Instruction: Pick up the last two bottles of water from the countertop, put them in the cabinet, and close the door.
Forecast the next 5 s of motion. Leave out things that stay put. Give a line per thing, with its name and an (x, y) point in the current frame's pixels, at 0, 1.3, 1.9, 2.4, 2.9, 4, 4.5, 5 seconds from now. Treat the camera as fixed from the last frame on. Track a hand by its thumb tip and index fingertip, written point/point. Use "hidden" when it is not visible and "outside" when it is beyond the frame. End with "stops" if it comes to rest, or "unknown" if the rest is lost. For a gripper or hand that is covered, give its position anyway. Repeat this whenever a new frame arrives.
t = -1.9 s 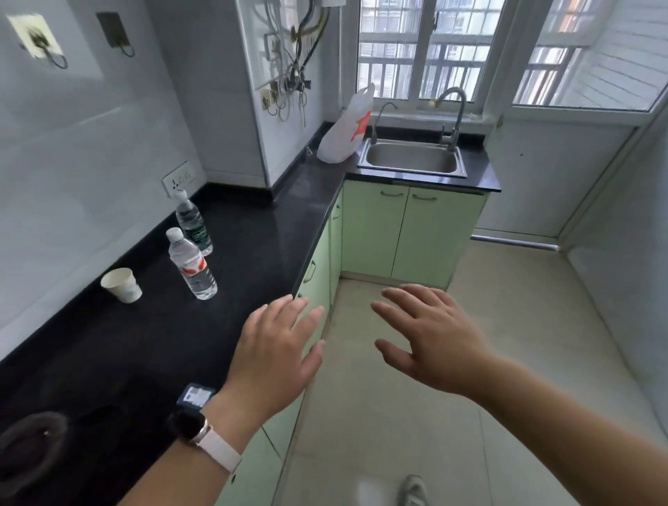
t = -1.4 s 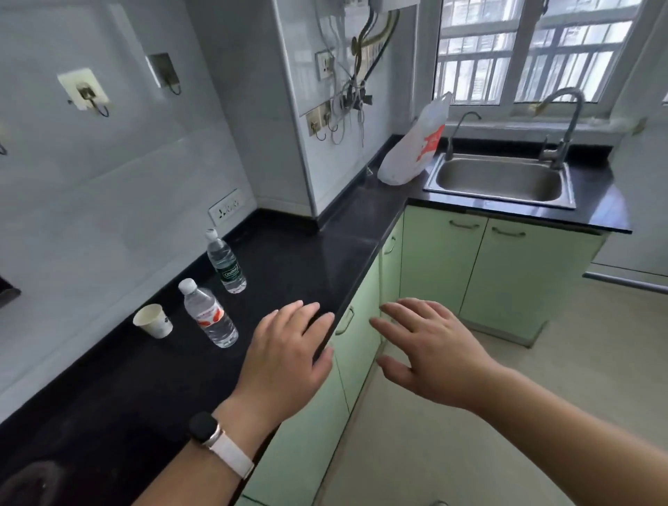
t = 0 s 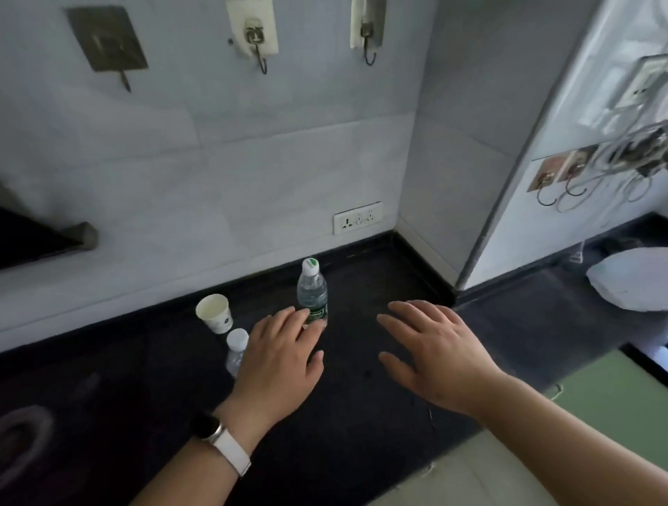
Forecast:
clear water bottle with red and white label: (237, 357) (254, 363) (255, 360) (264, 382) outside hidden hidden hidden
water bottle with dark green label and white cap: (312, 295) (313, 298) (335, 313) (340, 328) (333, 404) hidden hidden hidden
left hand: (316, 352)/(312, 326) (271, 355)/(217, 338) (274, 360)/(246, 336) (292, 378)/(242, 360) outside unknown
right hand: (384, 356)/(384, 322) (309, 303)/(307, 275) (327, 319)/(335, 295) (338, 341)/(335, 307) (344, 434)/(323, 387) unknown

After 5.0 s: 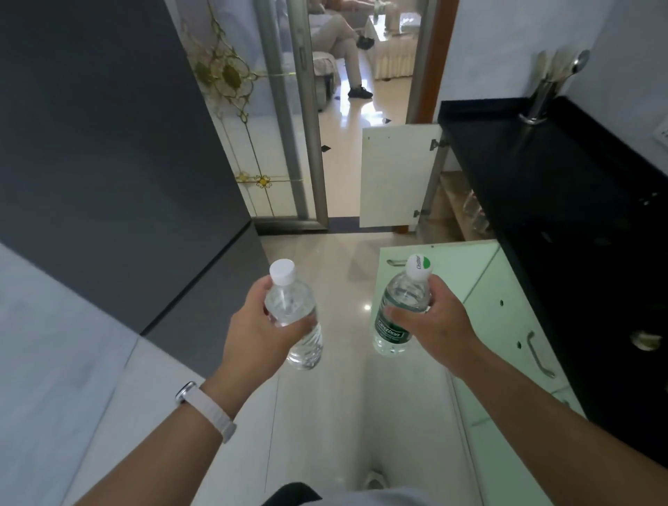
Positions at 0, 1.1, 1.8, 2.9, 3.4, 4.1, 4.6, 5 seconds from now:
clear water bottle with red and white label: (295, 314) (283, 158) (384, 110) (433, 137) (436, 173) (454, 225) (487, 223) (495, 229)
water bottle with dark green label and white cap: (402, 307) (333, 164) (418, 118) (441, 145) (441, 189) (463, 243) (490, 241) (499, 245)
left hand: (314, 317)/(286, 282) (297, 173)/(291, 150) (388, 128)/(388, 110) (428, 151)/(441, 148) (429, 186)/(442, 182) (453, 230)/(470, 220) (488, 226)/(499, 213) (493, 235)/(506, 220)
right hand: (389, 312)/(402, 288) (329, 173)/(345, 162) (410, 128)/(424, 123) (438, 152)/(450, 159) (437, 195)/(447, 201) (462, 239)/(474, 244) (491, 232)/(501, 237) (498, 237)/(510, 243)

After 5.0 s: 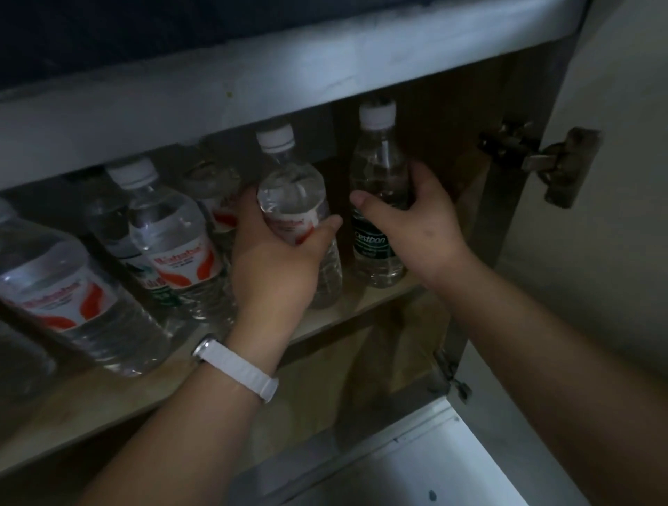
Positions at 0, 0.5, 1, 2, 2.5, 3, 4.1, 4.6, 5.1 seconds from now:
clear water bottle with red and white label: (300, 219) (303, 216) (317, 193) (335, 186) stops
water bottle with dark green label and white cap: (379, 198) (378, 197) (387, 177) (387, 172) stops
clear water bottle with red and white label: (177, 250) (177, 250) (177, 250) (177, 250) (177, 250) (156, 257) (211, 230) (224, 211) (216, 218)
clear water bottle with red and white label: (217, 203) (217, 203) (217, 203) (217, 203) (217, 203) (220, 200) (282, 206) (277, 200) (273, 201)
left hand: (336, 216)/(276, 178) (334, 278)/(299, 249) (351, 245)/(303, 215) (355, 248)/(333, 209) (223, 305)/(177, 283) (232, 289)/(159, 251) (250, 281)/(184, 232) (258, 252)/(199, 215) (233, 298)/(198, 249)
right hand: (355, 195)/(381, 161) (359, 268)/(401, 209) (368, 243)/(402, 193) (366, 231)/(397, 188) (288, 274)/(300, 231) (214, 260)/(249, 219) (265, 264)/(287, 231) (266, 253)/(279, 230) (256, 265)/(268, 226)

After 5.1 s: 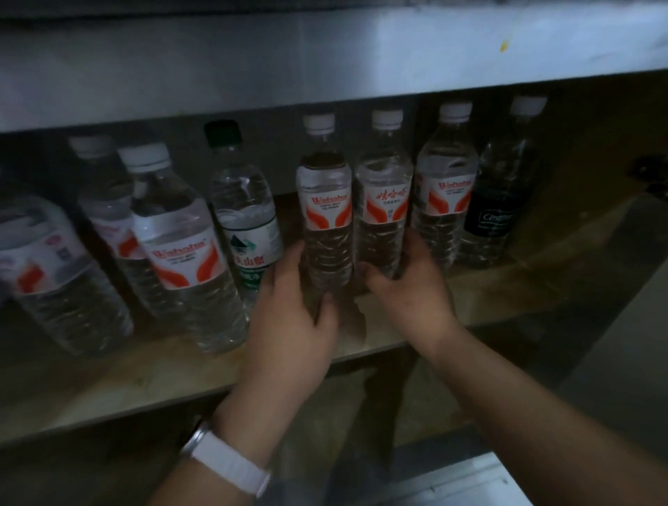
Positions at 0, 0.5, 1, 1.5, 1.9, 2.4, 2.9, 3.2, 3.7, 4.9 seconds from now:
water bottle with green cap and green-white label: (246, 219) (246, 219) (249, 207) (254, 208) (255, 208) (246, 218) stops
clear water bottle with red and white label: (185, 256) (185, 256) (189, 242) (187, 238) (191, 241) (110, 260) outside outside outside outside
clear water bottle with red and white label: (123, 230) (123, 230) (123, 230) (123, 230) (123, 230) (123, 230) (134, 231) (147, 223) (173, 227) (180, 229)
clear water bottle with red and white label: (54, 271) (54, 271) (54, 271) (54, 271) (54, 271) (54, 271) (54, 271) (54, 271) (54, 271) (42, 260)
left hand: (333, 290)/(310, 232) (235, 304)/(159, 272) (233, 289)/(181, 256) (229, 290)/(179, 255) (234, 290)/(179, 255) (167, 319)/(125, 290) (27, 374)/outside outside (13, 314)/outside (93, 315)/(34, 285)
right hand: (356, 261)/(377, 223) (275, 296)/(298, 241) (230, 276)/(259, 235) (225, 270)/(265, 238) (232, 274)/(263, 239) (214, 294)/(238, 243) (112, 297)/(155, 259) (106, 290)/(164, 250) (141, 292)/(187, 257) (161, 288)/(195, 252)

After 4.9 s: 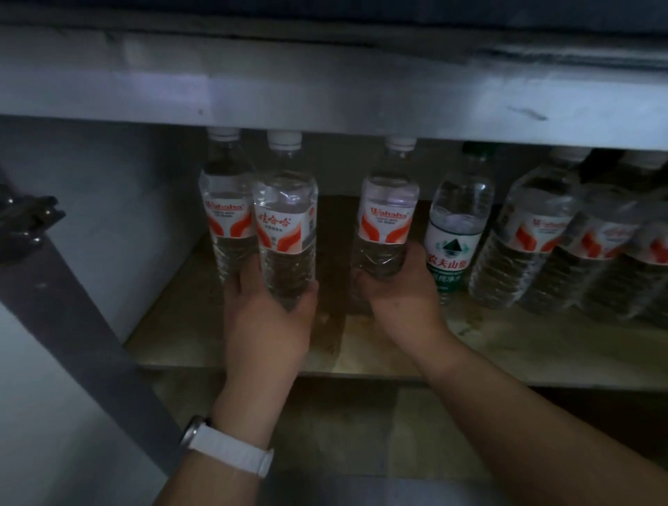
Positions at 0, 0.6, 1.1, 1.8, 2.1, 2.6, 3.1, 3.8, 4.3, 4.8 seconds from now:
clear water bottle with red and white label: (286, 224) (317, 212) (324, 249) (328, 244) (320, 218) (315, 218) (311, 218) (331, 221) (331, 221) hidden
left hand: (312, 282)/(268, 244) (325, 274)/(307, 266) (331, 285)/(310, 289) (331, 263)/(317, 274) (334, 267)/(277, 215) (338, 262)/(287, 222) (338, 256)/(287, 218) (339, 282)/(313, 247) (460, 380)/(437, 326) unknown
right hand: (352, 269)/(384, 244) (352, 265)/(380, 240) (352, 268)/(380, 245) (359, 280)/(381, 251) (358, 284)/(384, 241) (354, 273)/(382, 239) (352, 275)/(380, 249) (400, 285)/(410, 252) (531, 377)/(518, 343) unknown

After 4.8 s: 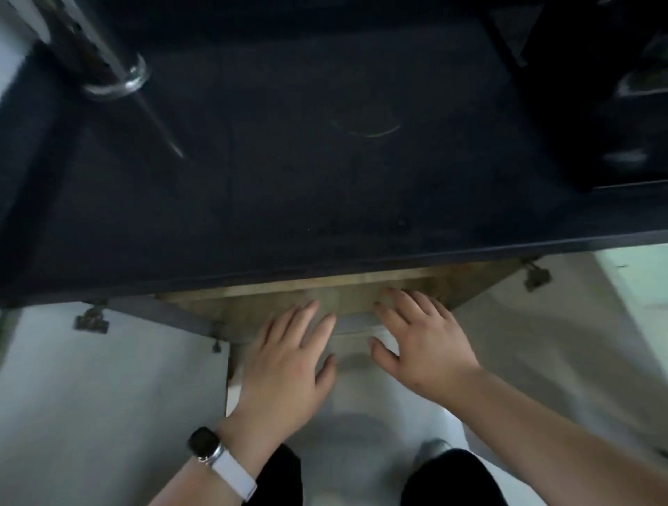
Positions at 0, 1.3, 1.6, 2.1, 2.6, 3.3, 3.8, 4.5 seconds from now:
light green cabinet door: (558, 349) (533, 397) (447, 362) (399, 356) (410, 321) (387, 277) (403, 269) (410, 268)
light green cabinet door: (110, 396) (110, 396) (110, 396) (110, 396) (120, 431) (190, 381) (209, 337) (178, 318)
left hand: (329, 356)/(325, 319) (353, 451)/(334, 390) (212, 447)/(206, 397) (36, 488)/(13, 431) (50, 475)/(32, 424) (198, 436)/(161, 343) (226, 353)/(195, 276) (249, 294)/(226, 243)
right hand: (378, 342)/(387, 319) (536, 430)/(533, 373) (411, 462)/(418, 387) (362, 391)/(360, 358) (347, 356)/(358, 314) (343, 285)/(324, 227) (346, 267)/(320, 224) (333, 264)/(326, 228)

